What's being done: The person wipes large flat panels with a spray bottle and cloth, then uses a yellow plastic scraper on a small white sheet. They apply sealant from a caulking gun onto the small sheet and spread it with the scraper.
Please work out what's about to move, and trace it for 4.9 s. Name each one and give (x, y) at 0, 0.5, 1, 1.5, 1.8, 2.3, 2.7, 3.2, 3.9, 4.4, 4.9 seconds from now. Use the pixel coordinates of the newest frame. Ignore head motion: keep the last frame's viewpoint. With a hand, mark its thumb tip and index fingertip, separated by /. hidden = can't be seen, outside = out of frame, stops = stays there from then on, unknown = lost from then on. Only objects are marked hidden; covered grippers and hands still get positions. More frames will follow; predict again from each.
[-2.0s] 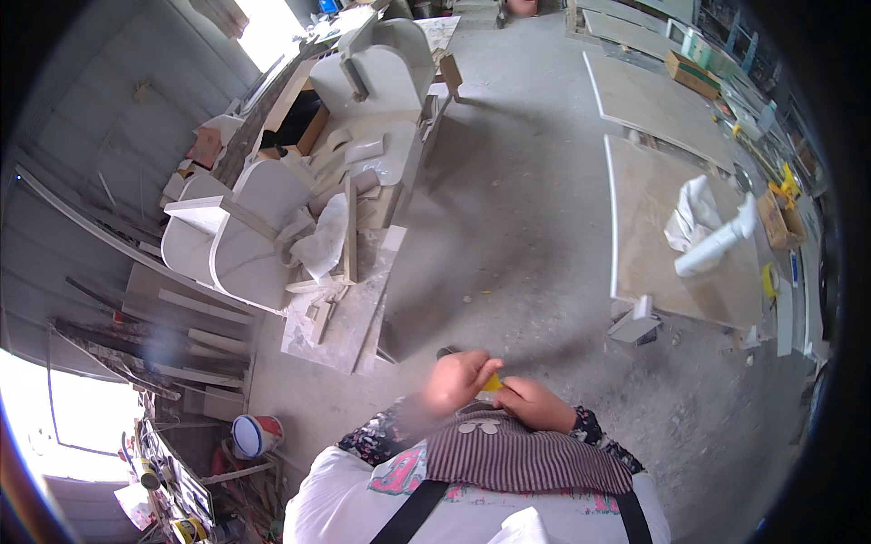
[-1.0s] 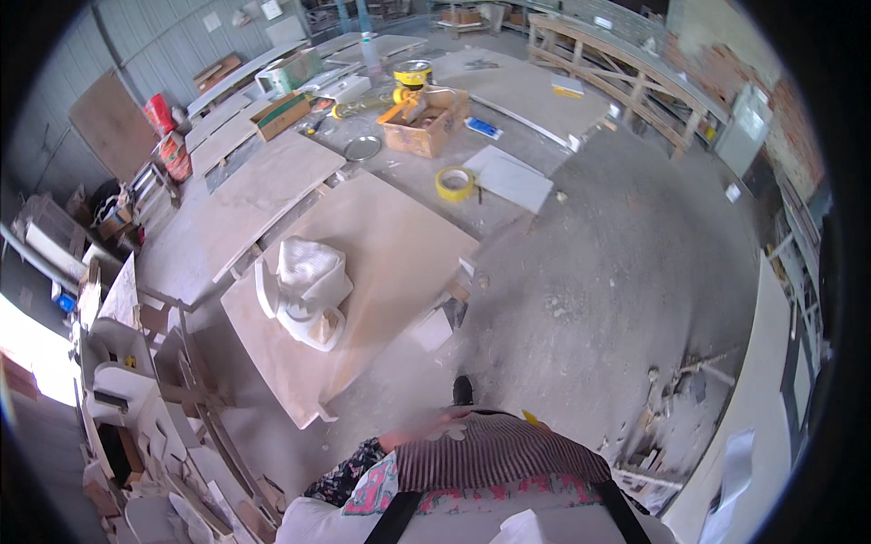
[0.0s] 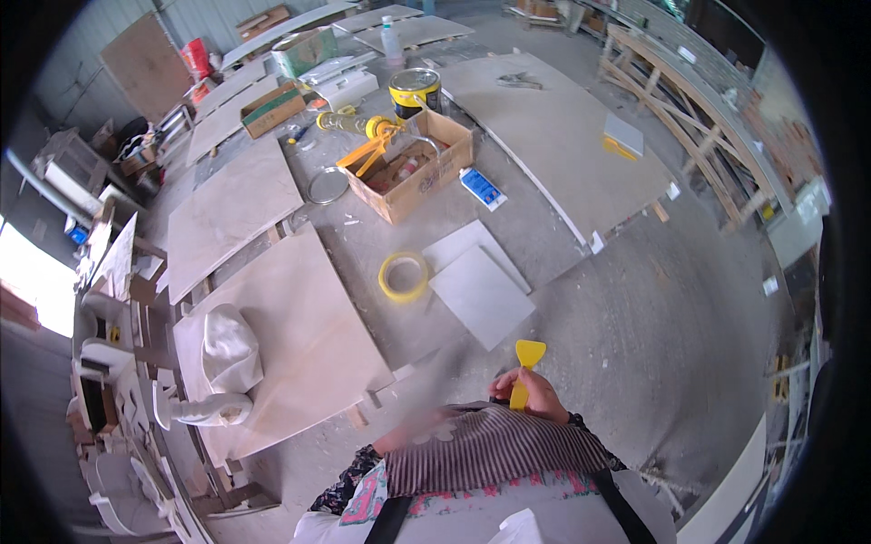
yellow plastic scraper: (525, 367) (549, 342) (583, 342) (606, 342) (593, 293) (527, 245) (501, 342) (500, 375) (503, 377) (507, 379) (509, 383)
yellow caulking gun: (357, 125) (357, 125) (354, 131) (308, 128) (278, 125) (452, 297) (522, 408) (513, 437) (515, 441) stops
left hand: (449, 421)/(458, 413) (416, 287)/(416, 279) (379, 174)/(355, 153) (315, 151)/(315, 153) (284, 206)/(266, 186) (497, 492)/(467, 472) (552, 540)/(540, 517) outside outside outside outside
right hand: (517, 375)/(497, 390) (550, 351)/(534, 363) (586, 319)/(581, 323) (594, 346)/(594, 348) (594, 309)/(588, 306) (528, 263)/(502, 273) (486, 367)/(470, 383) (477, 395)/(471, 410) (481, 402)/(476, 412) (485, 402)/(477, 419) (487, 402)/(478, 422)

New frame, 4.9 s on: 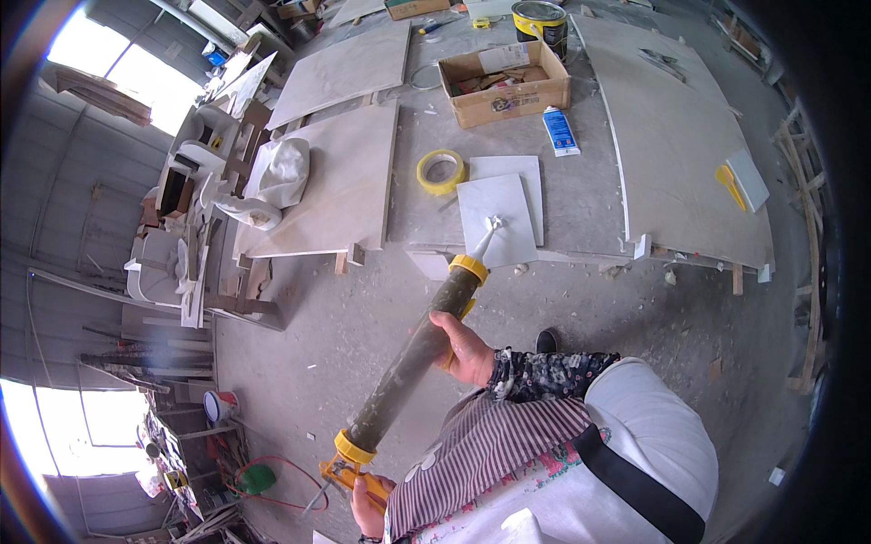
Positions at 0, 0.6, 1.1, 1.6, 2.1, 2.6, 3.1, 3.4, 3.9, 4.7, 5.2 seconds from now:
yellow plastic scraper: (467, 311) (463, 313) (454, 333) (435, 324) (525, 290) (663, 319) (674, 268) (646, 187) (611, 192) (658, 248) (673, 269)
yellow caulking gun: (412, 359) (405, 362) (398, 367) (362, 364) (372, 163) (480, 34) (462, 47) (473, 42) (482, 40) stops
round metal can lid: (426, 76) (426, 76) (426, 76) (426, 76) (426, 76) (426, 76) (426, 76) (426, 76) (426, 76) (402, 26) (552, 3)
left hand: (351, 478)/(366, 479) (328, 497)/(357, 488) (331, 498)/(345, 488) (313, 476)/(313, 478) (344, 298)/(341, 286) (461, 107)/(461, 97) (469, 100)/(467, 95) (502, 110)/(505, 108) (420, 100)/(416, 108) (387, 37)/(381, 38) (535, 6)/(532, 9)
right hand: (433, 311)/(419, 324) (432, 313)/(417, 326) (440, 307)/(425, 318) (409, 318)/(404, 325) (511, 313)/(499, 312) (643, 331)/(642, 323) (657, 281)/(654, 274) (629, 206)/(623, 201) (599, 206)/(593, 206) (645, 260)/(639, 255) (658, 277)/(654, 270)

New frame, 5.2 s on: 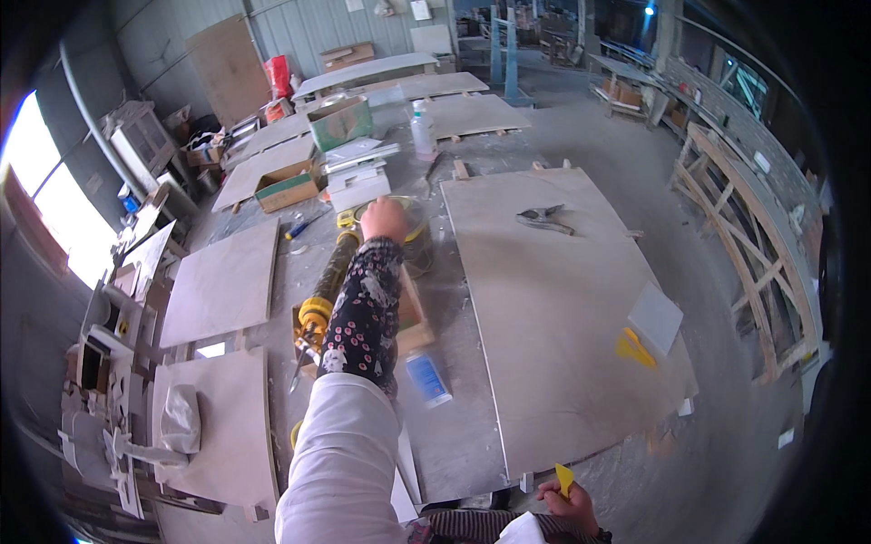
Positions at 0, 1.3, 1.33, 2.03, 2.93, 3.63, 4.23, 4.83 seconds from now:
yellow plastic scraper: (565, 480) (531, 486) (526, 488) (491, 517) outside outside (153, 512) (137, 450)
small white sheet: (403, 498) (403, 498) (403, 498) (403, 498) outside outside outside (110, 445)
left hand: (393, 207)/(391, 209) (516, 453)/(508, 451) (496, 484)/(492, 483) (364, 517)/(370, 502) outside outside outside (110, 465)/(114, 459)
right hand: (548, 494)/(543, 487) (538, 503)/(527, 496) (536, 506)/(524, 499) (507, 528)/(494, 520) outside outside (152, 506)/(157, 513) (138, 455)/(139, 455)

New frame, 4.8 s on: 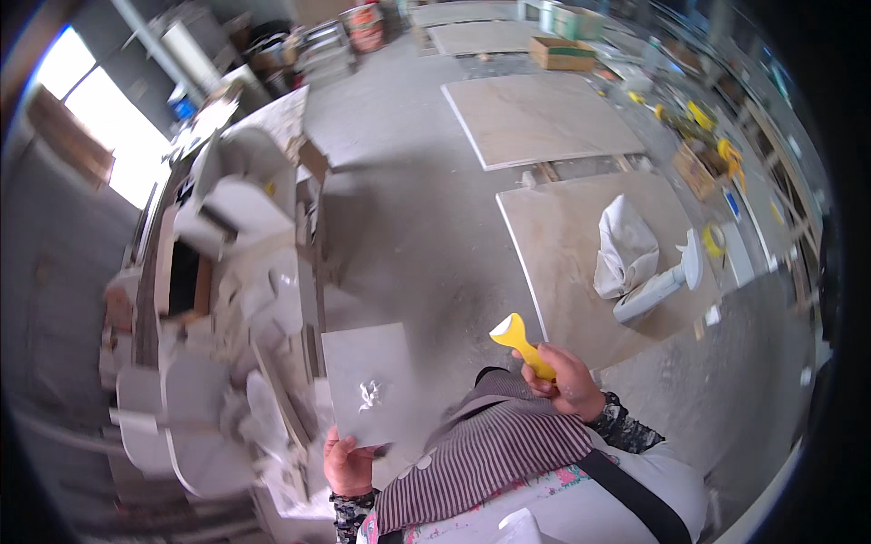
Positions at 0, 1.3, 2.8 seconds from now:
yellow plastic scraper: (520, 343) (500, 321) (514, 303)
small white sheet: (372, 385) (520, 156) (529, 163)
left hand: (348, 440)/(354, 420) (488, 110)/(512, 132) (505, 111)/(525, 140)
right hand: (542, 345)/(516, 355) (487, 324)/(487, 312) (503, 301)/(503, 294)

